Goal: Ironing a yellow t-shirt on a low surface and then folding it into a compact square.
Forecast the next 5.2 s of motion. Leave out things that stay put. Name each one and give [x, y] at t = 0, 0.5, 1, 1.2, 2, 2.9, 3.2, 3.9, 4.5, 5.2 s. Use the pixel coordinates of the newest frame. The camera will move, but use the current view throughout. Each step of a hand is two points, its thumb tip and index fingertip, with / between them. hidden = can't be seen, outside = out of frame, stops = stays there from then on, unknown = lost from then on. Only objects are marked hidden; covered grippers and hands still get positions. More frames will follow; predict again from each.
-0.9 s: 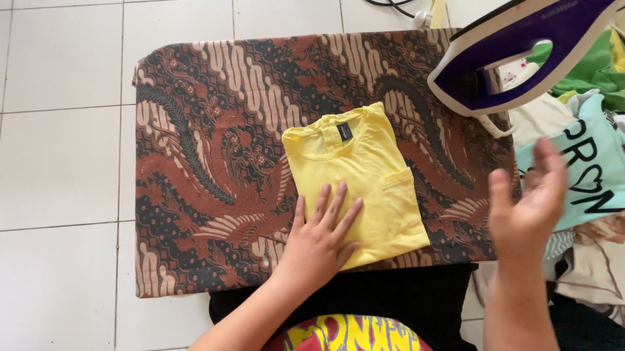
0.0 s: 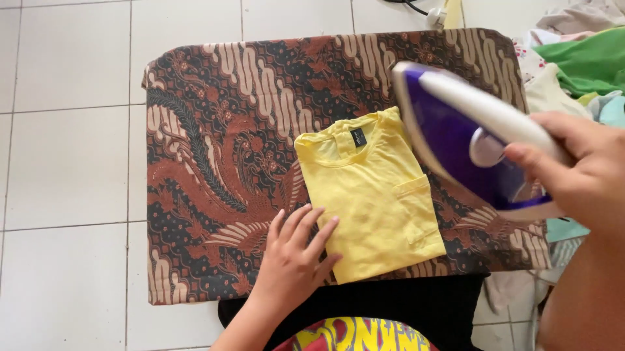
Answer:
purple and white iron: [478, 142] [401, 210] [388, 208] [377, 206] [408, 265] [452, 183] [475, 123] [557, 61] [543, 76] [543, 76]
left hand: [342, 255]/[335, 217] [340, 264]/[301, 207] [341, 264]/[300, 203] [342, 263]/[299, 202] [320, 205]/[319, 175] [358, 235]/[350, 192] [359, 235]/[350, 193] [357, 234]/[349, 192] [333, 207]/[311, 182] [338, 212]/[321, 178]
right hand: [515, 151]/[512, 133] [411, 205]/[416, 186] [398, 201]/[404, 175] [388, 190]/[392, 163] [426, 297]/[406, 262] [460, 159]/[470, 144] [498, 110]/[506, 103] [517, 113]/[558, 94] [413, 180]/[421, 160] [403, 195]/[402, 163]

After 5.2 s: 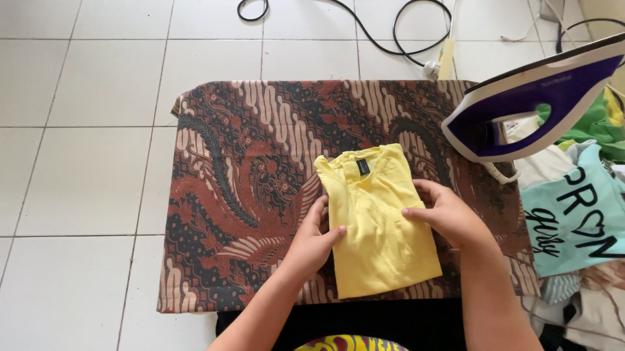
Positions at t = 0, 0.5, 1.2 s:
folded yellow t-shirt: [378, 221] [340, 214] [261, 151]
left hand: [345, 228]/[330, 197] [307, 220]/[304, 181] [215, 161]/[198, 147]
right hand: [406, 216]/[405, 188] [377, 214]/[372, 174] [319, 154]/[324, 144]

